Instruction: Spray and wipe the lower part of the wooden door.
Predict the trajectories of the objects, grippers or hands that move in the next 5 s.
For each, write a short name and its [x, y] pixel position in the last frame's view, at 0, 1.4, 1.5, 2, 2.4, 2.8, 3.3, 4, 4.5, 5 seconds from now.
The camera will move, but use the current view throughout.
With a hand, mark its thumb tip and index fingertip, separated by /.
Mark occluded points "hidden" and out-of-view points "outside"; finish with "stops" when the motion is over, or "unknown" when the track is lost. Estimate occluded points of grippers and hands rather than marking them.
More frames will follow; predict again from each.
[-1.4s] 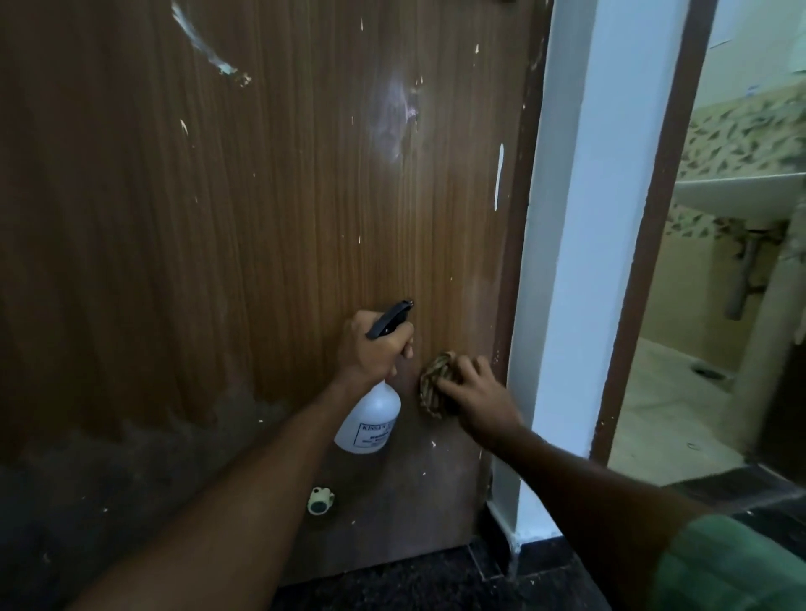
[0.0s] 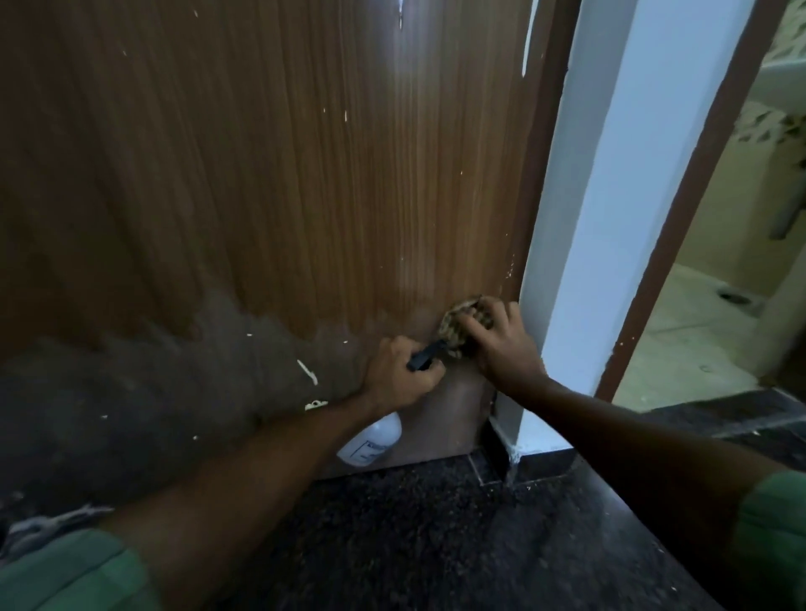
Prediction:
white spray bottle with black nozzle: [378, 426] [323, 454] [309, 455] [267, 468] [239, 473] [191, 473] [119, 450] [57, 545] [9, 556] outside
checked cleaning cloth: [461, 326] [381, 341] [383, 387] [361, 405] [326, 361] [250, 328] [189, 333] [185, 395] [105, 383] [52, 423]
left hand: [439, 363]/[415, 383] [365, 375]/[348, 397] [350, 372]/[331, 395] [315, 381]/[296, 405] [289, 380]/[268, 405] [237, 374]/[210, 405] [152, 342]/[136, 372] [129, 424]/[93, 459] [82, 429]/[58, 457] outside
right hand: [476, 348]/[463, 313] [400, 351]/[385, 327] [401, 387]/[380, 368] [383, 392]/[351, 389] [331, 373]/[300, 358] [281, 333]/[252, 302] [221, 334]/[184, 306] [200, 377]/[165, 381] [146, 380]/[99, 357] [75, 425]/[28, 412]

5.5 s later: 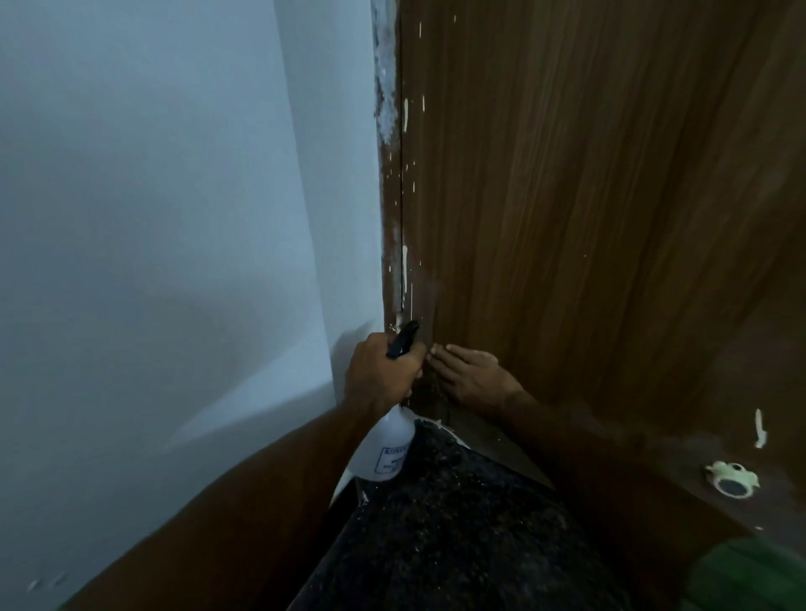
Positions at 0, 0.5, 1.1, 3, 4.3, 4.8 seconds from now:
white spray bottle with black nozzle: [388, 435] [384, 430] [390, 475] [405, 468] [463, 472] [474, 475]
checked cleaning cloth: [441, 380] [425, 357] [414, 338] [463, 426] [565, 460] [559, 464]
left hand: [416, 342]/[418, 365] [408, 336]/[411, 360] [420, 382]/[417, 410] [435, 389]/[439, 410] [504, 401]/[503, 423] [515, 403]/[515, 424]
right hand: [457, 385]/[428, 366] [434, 345]/[408, 322] [428, 342]/[415, 318] [478, 431]/[472, 404] [592, 456]/[582, 467] [606, 491]/[582, 484]

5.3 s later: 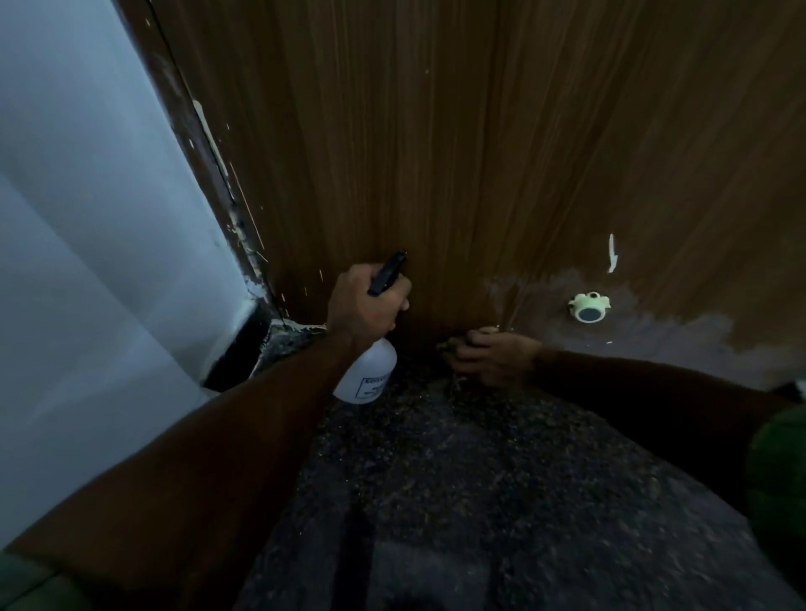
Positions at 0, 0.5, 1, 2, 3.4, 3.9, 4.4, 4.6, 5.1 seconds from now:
white spray bottle with black nozzle: [369, 364] [418, 352] [448, 339] [472, 384] [501, 368] [488, 364] [515, 365] [520, 360] [540, 360]
checked cleaning cloth: [457, 357] [501, 315] [560, 297] [600, 309] [559, 334] [563, 371] [617, 369] [653, 303] [618, 308]
left hand: [401, 280]/[403, 300] [483, 262]/[478, 284] [509, 246]/[506, 272] [563, 338]/[536, 347] [568, 284]/[540, 310] [557, 285]/[530, 310] [599, 289]/[558, 310] [602, 282]/[562, 304] [630, 276]/[588, 300]
right hand: [510, 389]/[516, 393] [531, 326]/[536, 320] [590, 305]/[565, 300] [644, 307]/[598, 290] [568, 347]/[551, 331] [595, 386]/[577, 377] [656, 404]/[634, 400] [682, 311]/[650, 287] [657, 308]/[617, 295]

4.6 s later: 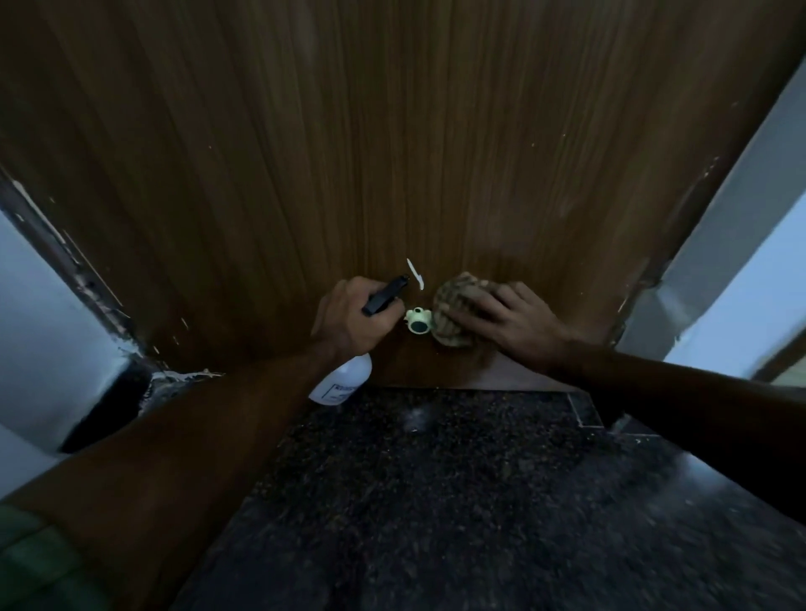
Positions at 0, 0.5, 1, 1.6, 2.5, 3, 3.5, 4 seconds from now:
white spray bottle with black nozzle: [345, 374] [353, 371] [400, 379] [433, 372] [443, 367] [444, 365] [486, 369] [536, 352]
checked cleaning cloth: [458, 310] [434, 318] [443, 382] [484, 384] [501, 386] [518, 365] [554, 359] [622, 297]
left hand: [399, 299]/[380, 321] [411, 292]/[392, 315] [461, 313]/[442, 334] [495, 306]/[480, 328] [507, 302]/[491, 326] [497, 294]/[488, 320] [546, 303]/[535, 329] [611, 283]/[584, 308]
right hand: [482, 313]/[452, 298] [461, 314]/[434, 307] [465, 372]/[461, 368] [515, 405]/[506, 406] [529, 410]/[512, 404] [557, 367]/[538, 362] [566, 363]/[565, 365] [630, 294]/[615, 295]

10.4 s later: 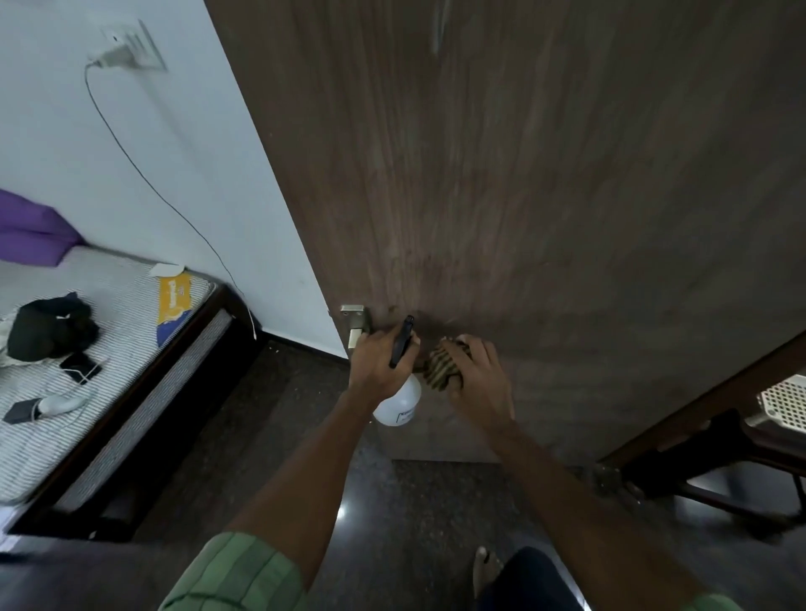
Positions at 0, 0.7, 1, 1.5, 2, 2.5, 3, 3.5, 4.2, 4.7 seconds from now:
white spray bottle with black nozzle: [399, 396] [432, 435] [463, 500] outside outside outside outside outside outside outside
checked cleaning cloth: [441, 365] [447, 380] [466, 432] [527, 549] outside outside outside outside outside outside
brown wooden door: [529, 227] [526, 241] [544, 282] [581, 370] [700, 460] outside outside outside outside outside
left hand: [412, 338]/[408, 344] [426, 362]/[422, 375] [440, 419]/[446, 435] [506, 546]/[490, 546] outside outside outside outside outside outside
right hand: [458, 377]/[450, 348] [460, 374]/[451, 369] [480, 427]/[462, 413] [547, 550]/[517, 528] outside outside outside outside outside outside

